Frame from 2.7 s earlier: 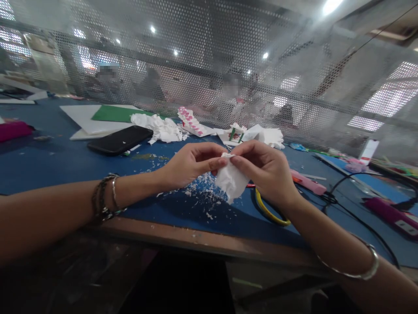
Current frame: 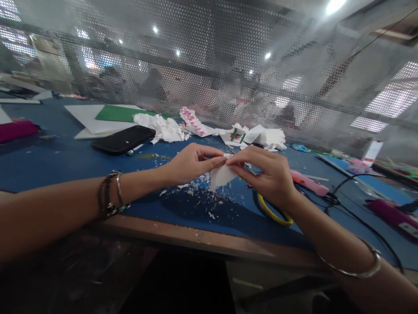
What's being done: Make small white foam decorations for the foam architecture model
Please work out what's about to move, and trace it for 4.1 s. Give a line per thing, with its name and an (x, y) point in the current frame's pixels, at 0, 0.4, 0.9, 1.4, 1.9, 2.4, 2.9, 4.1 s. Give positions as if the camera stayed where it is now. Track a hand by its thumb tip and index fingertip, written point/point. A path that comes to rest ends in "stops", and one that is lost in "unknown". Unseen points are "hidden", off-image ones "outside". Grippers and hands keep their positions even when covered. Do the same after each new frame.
thin white foam sheet piece: (222, 174) (220, 175) (220, 177) (222, 180) (224, 176) (221, 175) (223, 181) (225, 165)
left hand: (225, 162)/(229, 168) (224, 163)/(223, 173) (223, 167)/(225, 174) (225, 171)/(222, 181) (225, 165)/(220, 175) (221, 168)/(222, 175) (227, 169)/(223, 175) (229, 171)/(226, 168)

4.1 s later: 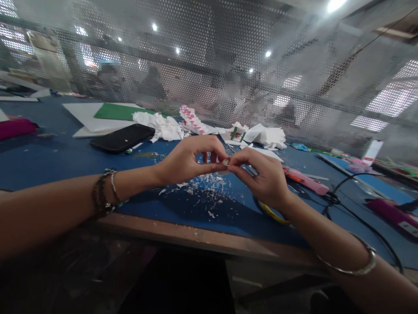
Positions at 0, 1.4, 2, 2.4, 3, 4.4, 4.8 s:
thin white foam sheet piece: (225, 163) (228, 161) (222, 163) (223, 160) (225, 161) (235, 167) (225, 160)
left hand: (229, 169)/(225, 167) (224, 161)/(232, 136) (227, 162)/(228, 163) (217, 158)/(212, 148) (207, 151)/(202, 143) (217, 159)/(225, 150) (216, 177)/(214, 178)
right hand: (229, 168)/(230, 171) (229, 167)/(231, 161) (233, 170)/(228, 159) (239, 166)/(232, 162) (247, 166)/(249, 167) (235, 156)/(232, 159) (229, 171)/(225, 173)

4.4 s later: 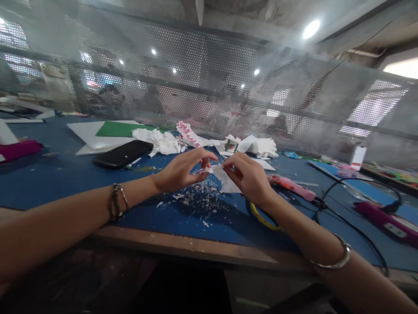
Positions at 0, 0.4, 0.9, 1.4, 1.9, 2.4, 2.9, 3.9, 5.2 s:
thin white foam sheet piece: (225, 178) (217, 172) (209, 186) hidden hidden hidden (203, 192) (211, 192) (215, 171)
left hand: (209, 171)/(215, 163) (209, 187)/(208, 188) (204, 197)/(206, 200) (204, 193)/(203, 196) (203, 194)/(202, 197) (203, 193)/(201, 195) (198, 194)/(204, 193) (205, 187)/(204, 191) (210, 165)/(211, 157)
right hand: (224, 167)/(222, 170) (221, 181)/(218, 183) (210, 204)/(212, 202) (207, 197)/(208, 200) (208, 195)/(210, 200) (211, 197)/(210, 197) (207, 199)/(208, 199) (206, 199)/(211, 197) (220, 169)/(220, 170)

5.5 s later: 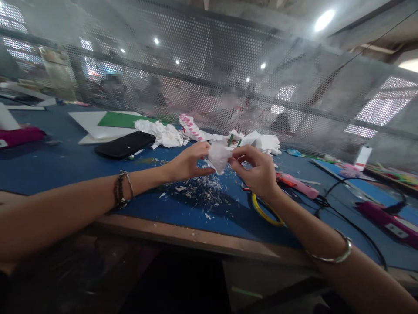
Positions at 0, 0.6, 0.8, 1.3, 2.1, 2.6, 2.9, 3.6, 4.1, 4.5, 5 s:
thin white foam sheet piece: (219, 158) (210, 185) (208, 178) (211, 176) (211, 175) (211, 173) (211, 172) (212, 172) (211, 175) stops
left hand: (215, 170)/(214, 163) (203, 189)/(210, 182) (206, 207)/(209, 192) (213, 189)/(205, 193) (210, 197)/(208, 193) (212, 193)/(208, 191) (213, 190)/(209, 192) (211, 191)/(208, 192) (208, 189)/(199, 190) (205, 191)/(204, 190) (203, 189)/(204, 192)
right hand: (232, 162)/(230, 163) (224, 191)/(218, 193) (223, 194)/(217, 194) (217, 187)/(216, 191) (218, 193)/(217, 193) (221, 190)/(218, 194) (219, 190)/(217, 193) (215, 189)/(214, 191) (218, 189)/(216, 191) (221, 189)/(215, 189) (221, 191)/(218, 191)

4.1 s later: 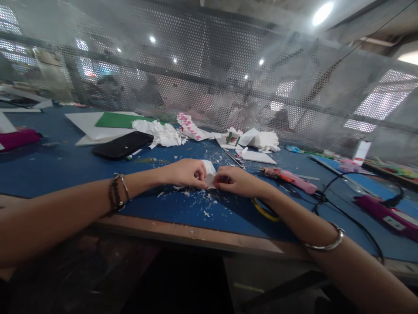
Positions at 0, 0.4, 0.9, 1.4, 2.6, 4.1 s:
thin white foam sheet piece: (210, 173) (209, 174) (209, 174) (208, 167) (207, 182) (206, 175)
left hand: (206, 187)/(198, 188) (204, 189)/(202, 188) (201, 187)/(203, 189) (212, 189)/(209, 186) (212, 177)/(211, 179) (213, 169)/(214, 172)
right hand: (216, 186)/(214, 189) (219, 186)/(214, 187) (219, 189)/(216, 189) (221, 187)/(219, 190) (215, 175)/(215, 179) (214, 168)/(217, 170)

